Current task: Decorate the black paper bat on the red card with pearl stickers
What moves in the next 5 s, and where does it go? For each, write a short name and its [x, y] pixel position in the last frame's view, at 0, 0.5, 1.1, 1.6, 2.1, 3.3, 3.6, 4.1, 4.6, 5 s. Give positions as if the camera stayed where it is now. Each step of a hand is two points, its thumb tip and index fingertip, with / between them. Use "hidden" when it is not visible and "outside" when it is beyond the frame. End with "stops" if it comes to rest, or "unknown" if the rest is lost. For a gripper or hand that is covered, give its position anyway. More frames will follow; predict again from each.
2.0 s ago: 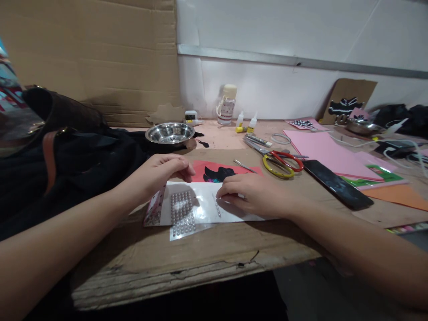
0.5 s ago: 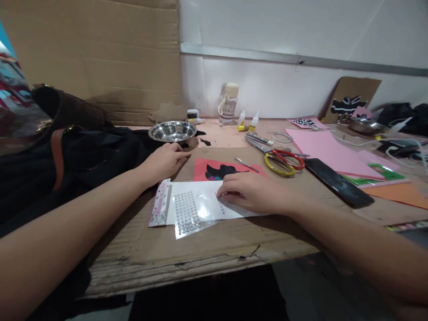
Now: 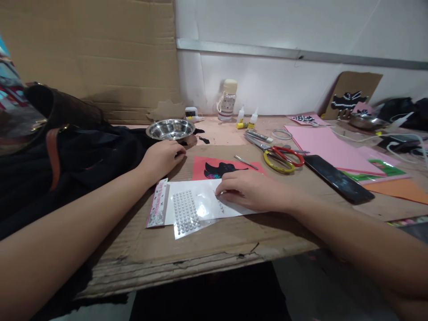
left hand: [184, 154]/[186, 156] [184, 153]/[186, 154] [180, 160]/[184, 162] [170, 162]/[163, 167] [171, 161]/[182, 162] [180, 159]/[182, 162] [179, 157]/[181, 155] [182, 155]/[186, 154] [179, 157]/[179, 161] [178, 151]/[169, 152]
right hand: [222, 196]/[217, 200] [222, 196]/[218, 200] [222, 197]/[218, 199] [224, 194]/[219, 197] [225, 193]/[219, 196] [225, 195]/[220, 198] [225, 195]/[220, 199] [225, 195]/[220, 200] [225, 196]/[220, 201] [247, 146]/[242, 147]

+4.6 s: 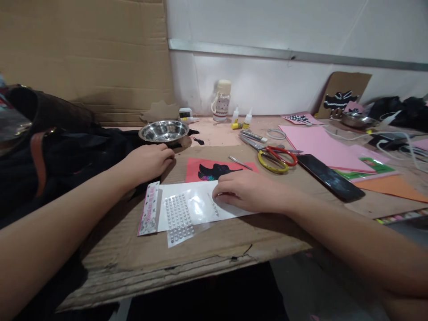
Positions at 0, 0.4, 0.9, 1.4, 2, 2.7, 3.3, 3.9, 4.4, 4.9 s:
clear sheet of pearl stickers: [190, 212] [190, 212] [190, 212] [190, 212] [197, 209] [204, 208] stops
white sticker package card: [205, 202] [205, 202] [205, 202] [205, 202] [212, 199] [214, 201] [209, 201] [204, 201] stops
flat-tipped metal tweezers: [240, 162] [240, 162] [240, 162] [240, 162] [240, 162] [240, 162] [237, 160] [212, 193] [213, 214] [214, 220]
left hand: [173, 159]/[173, 163] [171, 153]/[163, 154] [182, 158]/[167, 167] [188, 170]/[179, 180] [179, 217]/[204, 207] [199, 212]/[202, 212] [199, 220]/[202, 213] [198, 216]/[198, 207] [197, 215]/[195, 210] [196, 213]/[193, 211]
right hand: [219, 198]/[215, 202] [241, 146]/[236, 147] [263, 134]/[264, 132] [259, 138]/[260, 136] [262, 141]/[264, 140] [240, 156]/[236, 157] [235, 160]/[234, 151] [217, 189]/[209, 192] [210, 210]/[211, 212] [216, 218]/[212, 218]

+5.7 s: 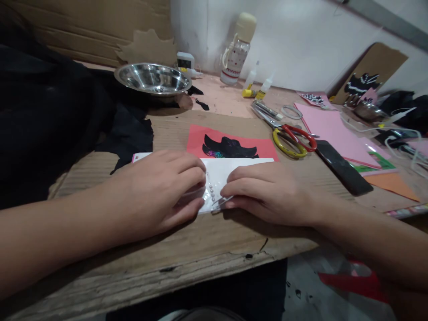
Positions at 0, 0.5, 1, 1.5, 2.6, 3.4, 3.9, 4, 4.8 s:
flat-tipped metal tweezers: [221, 205] [222, 239] [224, 204] [221, 200] [223, 196] [218, 201] [222, 194] [222, 198] [218, 204]
left hand: [202, 195]/[199, 193] [196, 190]/[199, 190] [196, 190]/[200, 192] [200, 197]/[198, 194] [200, 198]/[198, 193] [201, 197]/[199, 193] [199, 199]/[201, 203] [201, 202]/[202, 206] [204, 203]/[203, 208]
right hand: [224, 204]/[221, 201] [226, 241]/[224, 229] [226, 205]/[227, 198] [223, 201]/[228, 200] [224, 193]/[234, 196] [223, 198]/[225, 200] [227, 193]/[227, 196] [228, 198]/[225, 199] [225, 204]/[221, 205]

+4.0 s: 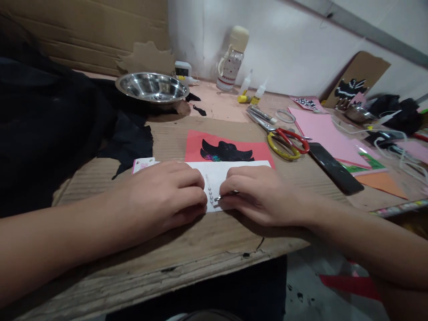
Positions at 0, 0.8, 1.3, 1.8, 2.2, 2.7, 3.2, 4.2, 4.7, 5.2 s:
right hand: [225, 200]/[223, 201] [223, 206]/[219, 207] [226, 205]/[221, 209] [225, 198]/[223, 203] [223, 204]/[222, 204] [225, 210]/[211, 210] [226, 209]/[222, 202] [223, 203]/[218, 205] [224, 201]/[219, 204] [226, 198]/[224, 202]

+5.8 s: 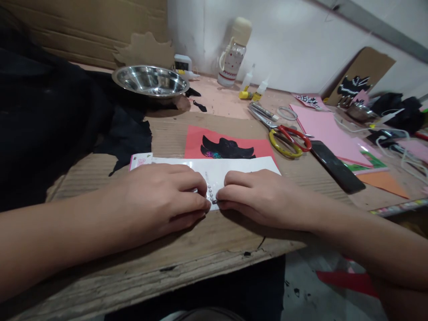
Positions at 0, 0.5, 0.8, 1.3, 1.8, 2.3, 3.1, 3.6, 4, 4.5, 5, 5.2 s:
clear sheet of pearl stickers: [209, 188] [209, 188] [209, 188] [210, 192] [208, 194] [209, 190] [181, 187] [203, 184] stops
flat-tipped metal tweezers: [216, 202] [216, 203] [216, 199] [235, 147] [239, 149] stops
pointed silver tweezers: hidden hidden hidden hidden [267, 107] [275, 66] [228, 143] [223, 173] [224, 194] [220, 195] stops
left hand: [204, 207]/[202, 212] [204, 206]/[201, 211] [204, 206]/[202, 211] [209, 202]/[205, 212] [206, 204]/[207, 213] [200, 201]/[203, 210] [171, 136]/[167, 145] [201, 199]/[199, 203] [197, 210]/[207, 214] [198, 206]/[206, 213] stops
right hand: [225, 203]/[221, 204] [230, 202]/[223, 207] [227, 199]/[224, 205] [235, 151]/[228, 145] [260, 109]/[262, 104] [265, 75]/[266, 73] [235, 146]/[218, 139] [235, 170]/[222, 172] [237, 191]/[238, 200] [231, 191]/[228, 201] stops

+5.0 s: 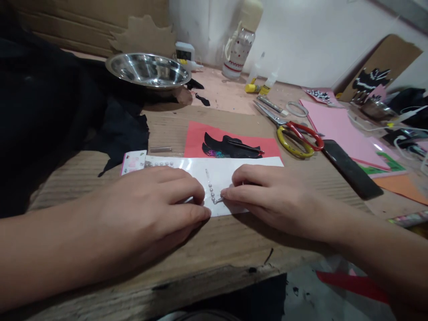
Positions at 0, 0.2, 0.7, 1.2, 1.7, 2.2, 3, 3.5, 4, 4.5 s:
pointed silver tweezers: [221, 200] [222, 200] [223, 199] [222, 198] [224, 198] [222, 198] [220, 198] [220, 196] [219, 197] [219, 191]
left hand: [201, 214]/[206, 221] [200, 214]/[208, 219] [202, 212]/[206, 218] [201, 213]/[210, 219] [199, 209]/[212, 216] stops
right hand: [235, 200]/[228, 205] [237, 198]/[231, 206] [236, 199]/[226, 202] [235, 197]/[233, 206] [238, 196]/[229, 202] [230, 201]/[226, 203] [233, 201]/[231, 208] [231, 197]/[228, 202] [228, 197]/[227, 202] [230, 192]/[230, 200]

